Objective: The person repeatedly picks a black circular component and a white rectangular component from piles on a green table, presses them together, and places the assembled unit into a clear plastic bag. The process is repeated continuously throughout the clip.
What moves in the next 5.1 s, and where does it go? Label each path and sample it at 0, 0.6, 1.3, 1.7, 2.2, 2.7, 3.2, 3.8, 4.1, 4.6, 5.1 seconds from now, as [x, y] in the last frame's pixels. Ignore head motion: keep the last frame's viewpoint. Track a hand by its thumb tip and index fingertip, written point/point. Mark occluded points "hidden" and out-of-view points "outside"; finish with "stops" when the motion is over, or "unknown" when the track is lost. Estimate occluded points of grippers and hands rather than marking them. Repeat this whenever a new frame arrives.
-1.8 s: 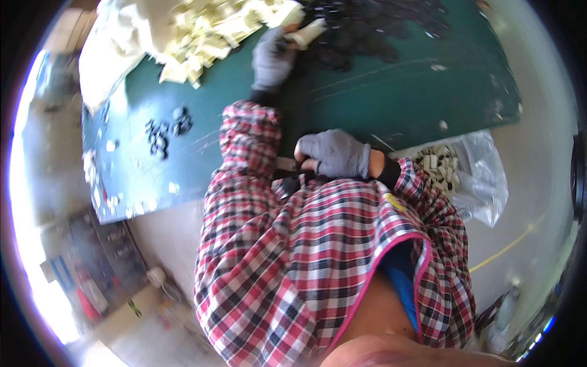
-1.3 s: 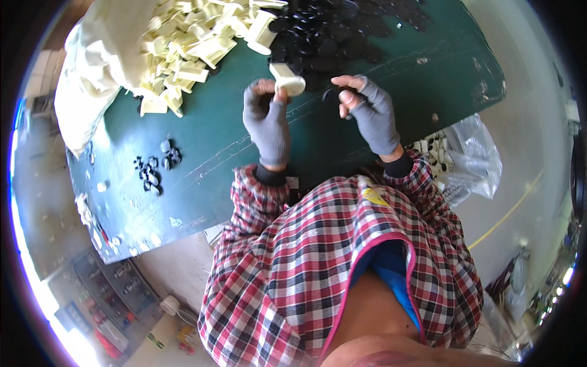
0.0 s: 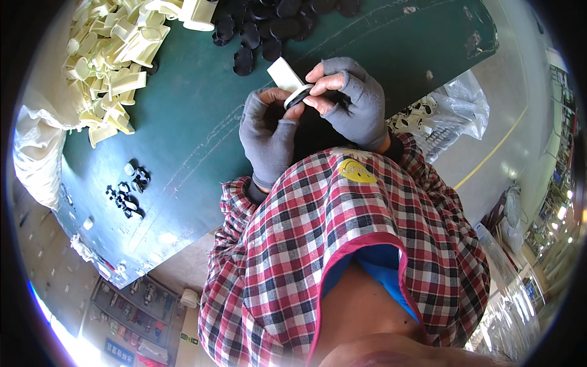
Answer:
cream plastic part with oval base: [288, 80] [289, 83] [302, 86] [297, 88] [300, 96] [300, 94] [298, 102] [316, 107] [413, 119] hidden hidden
black oval cap: [299, 98] [304, 100] [307, 107] [302, 106] [305, 114] [302, 115] [298, 123] [319, 127] hidden hidden hidden
cream plastic part with oval base: [198, 13] [198, 13] [198, 13] [198, 13] [198, 13] [198, 13] [198, 13] [198, 13] [198, 13] [198, 13] [196, 32]
black oval cap: hidden hidden hidden hidden hidden hidden hidden hidden hidden [343, 27] [354, 45]
black oval cap: hidden hidden hidden hidden hidden hidden hidden hidden hidden [145, 157] [136, 168]
left hand: [297, 107]/[286, 97] [298, 106]/[287, 98] [293, 122]/[280, 99] [286, 115]/[285, 99] [299, 121]/[292, 109] [289, 123]/[292, 106] [285, 125]/[288, 111] [306, 131]/[300, 116] [271, 57]/[270, 39] [161, 162]/[146, 157] [203, 47]/[196, 40]
right hand: [310, 99]/[314, 88] [311, 99]/[317, 84] [306, 108]/[303, 89] [310, 112]/[316, 94] [312, 116]/[317, 101] [307, 118]/[311, 104] [301, 126]/[307, 112] [328, 125]/[330, 117] [430, 108]/[431, 102] [338, 30]/[345, 21] [364, 44]/[359, 37]

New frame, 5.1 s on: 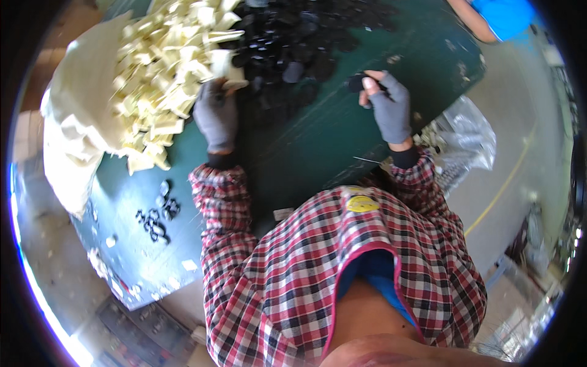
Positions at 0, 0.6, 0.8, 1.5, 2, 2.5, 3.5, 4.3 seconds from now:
cream plastic part with oval base: [227, 73] [327, 116] [332, 111] [333, 113] [336, 118] [352, 107] [335, 116] [334, 117]
black oval cap: [358, 83] [339, 125] [346, 123] [338, 129] [342, 127] [347, 124] [336, 133] [336, 131]
left hand: [232, 87]/[227, 81] [324, 133]/[318, 119] [338, 133]/[333, 119] [334, 134]/[329, 126] [332, 138]/[328, 138] [329, 128]/[323, 111] [325, 132]/[326, 125] [326, 130]/[326, 125]
right hand: [366, 81]/[361, 75] [346, 130]/[346, 118] [350, 128]/[356, 114] [345, 130]/[349, 120] [345, 135]/[345, 125] [351, 125]/[356, 113] [339, 136]/[344, 123] [341, 129]/[344, 124]

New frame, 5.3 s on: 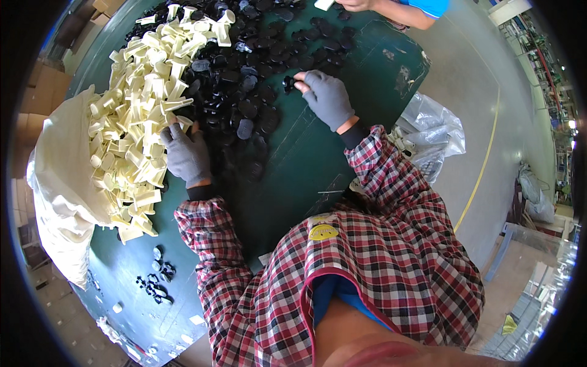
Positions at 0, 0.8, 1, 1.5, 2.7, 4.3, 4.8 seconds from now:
cream plastic part with oval base: [177, 123] [262, 178] [286, 166] [283, 164] [277, 161] [277, 160] [286, 161]
black oval cap: [289, 83] [289, 165] [296, 172] [295, 173] [290, 172] [287, 173] [321, 173]
left hand: [196, 124]/[173, 118] [265, 194]/[256, 186] [286, 181]/[280, 167] [290, 177]/[285, 171] [287, 178]/[280, 172] stops
right hand: [296, 86]/[299, 79] [298, 161]/[294, 155] [304, 170]/[305, 161] [303, 173]/[306, 164] [295, 170]/[295, 162] stops

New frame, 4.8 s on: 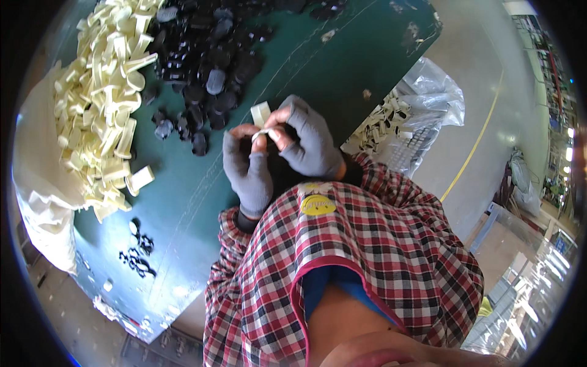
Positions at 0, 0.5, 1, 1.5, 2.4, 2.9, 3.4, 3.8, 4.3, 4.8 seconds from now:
cream plastic part with oval base: [261, 119] [330, 122] hidden hidden hidden hidden hidden hidden hidden hidden
black oval cap: [306, 133] [344, 135] hidden hidden hidden hidden hidden hidden hidden hidden
cream plastic part with oval base: [139, 180] [139, 180] [140, 172] [160, 153] [270, 118] [271, 117] [270, 115] [276, 117] [268, 125] [271, 122]
black oval cap: hidden hidden [313, 22] [257, 145] [285, 127] [283, 132] [283, 135] [285, 123] [276, 137] [278, 143]
left hand: [260, 138]/[255, 132] [262, 156]/[251, 137] [177, 160]/[169, 151] [151, 173]/[146, 149] [277, 138]/[268, 123] [276, 135]/[272, 128] [272, 137]/[266, 129] [270, 140]/[270, 121] [268, 141]/[267, 129] [269, 144]/[266, 136]
right hand: [272, 131]/[274, 122] [348, 118]/[344, 111] [309, 25]/[313, 17] [261, 140]/[247, 131] [293, 129]/[296, 118] [289, 130]/[288, 117] [282, 133]/[274, 119] [291, 122]/[294, 111] [280, 136]/[283, 122] [283, 139]/[285, 130]

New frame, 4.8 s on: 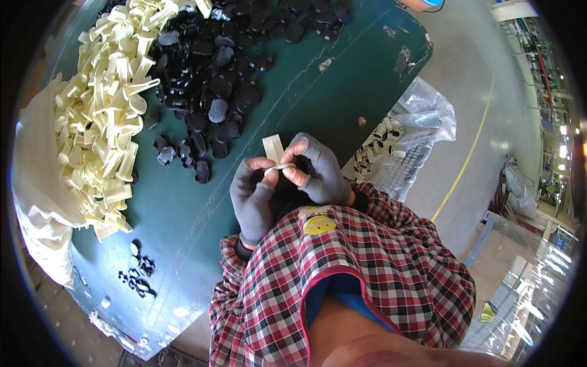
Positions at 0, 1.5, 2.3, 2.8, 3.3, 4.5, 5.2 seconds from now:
cream plastic part with oval base: [127, 161] [127, 161] [127, 161] [139, 161] [258, 159] [261, 152] [266, 152]
black oval cap: hidden hidden [269, 108] [246, 149] [270, 173] stops
black oval cap: hidden [263, 144] [238, 171] hidden hidden hidden hidden
left hand: [271, 173]/[269, 165] [257, 168]/[241, 151] [161, 195]/[148, 182] [140, 178]/[135, 168] [258, 179]/[252, 166] [269, 172]/[264, 168] [258, 180]/[260, 165]
right hand: [286, 169]/[288, 160] [270, 140]/[265, 137] [258, 120]/[259, 108] [253, 151]/[249, 141] [279, 170]/[275, 162] [277, 165]/[273, 157] [278, 175]/[281, 158]

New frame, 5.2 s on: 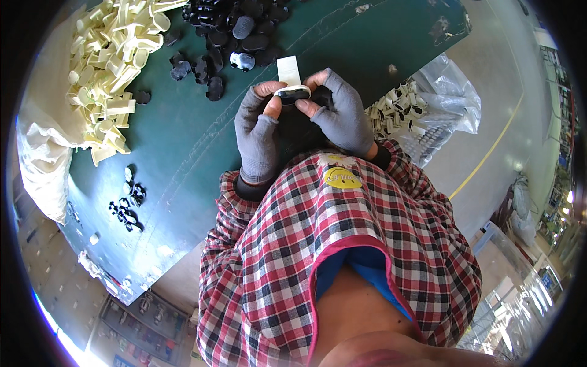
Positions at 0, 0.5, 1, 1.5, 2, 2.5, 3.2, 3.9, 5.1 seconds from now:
cream plastic part with oval base: [290, 75] [288, 74] [291, 79] [293, 85] [292, 82] [293, 85] [296, 85] [294, 83] [316, 71]
black oval cap: [293, 95] [290, 98] [292, 107] [298, 106] [294, 102] [294, 106] [299, 105] [289, 103] [301, 71]
left hand: [276, 101]/[280, 87] [277, 101]/[279, 89] [283, 113]/[280, 98] [291, 109]/[291, 99] [280, 102]/[287, 93] [280, 106]/[285, 96] [294, 107]/[291, 95] [290, 109]/[284, 89] [271, 126]/[282, 109]
right hand: [299, 103]/[305, 86] [299, 105]/[305, 88] [297, 111]/[304, 96] [304, 103]/[306, 95] [298, 106]/[304, 92] [297, 106]/[303, 94] [307, 104]/[309, 96] [300, 101]/[303, 93] [291, 106]/[301, 68]

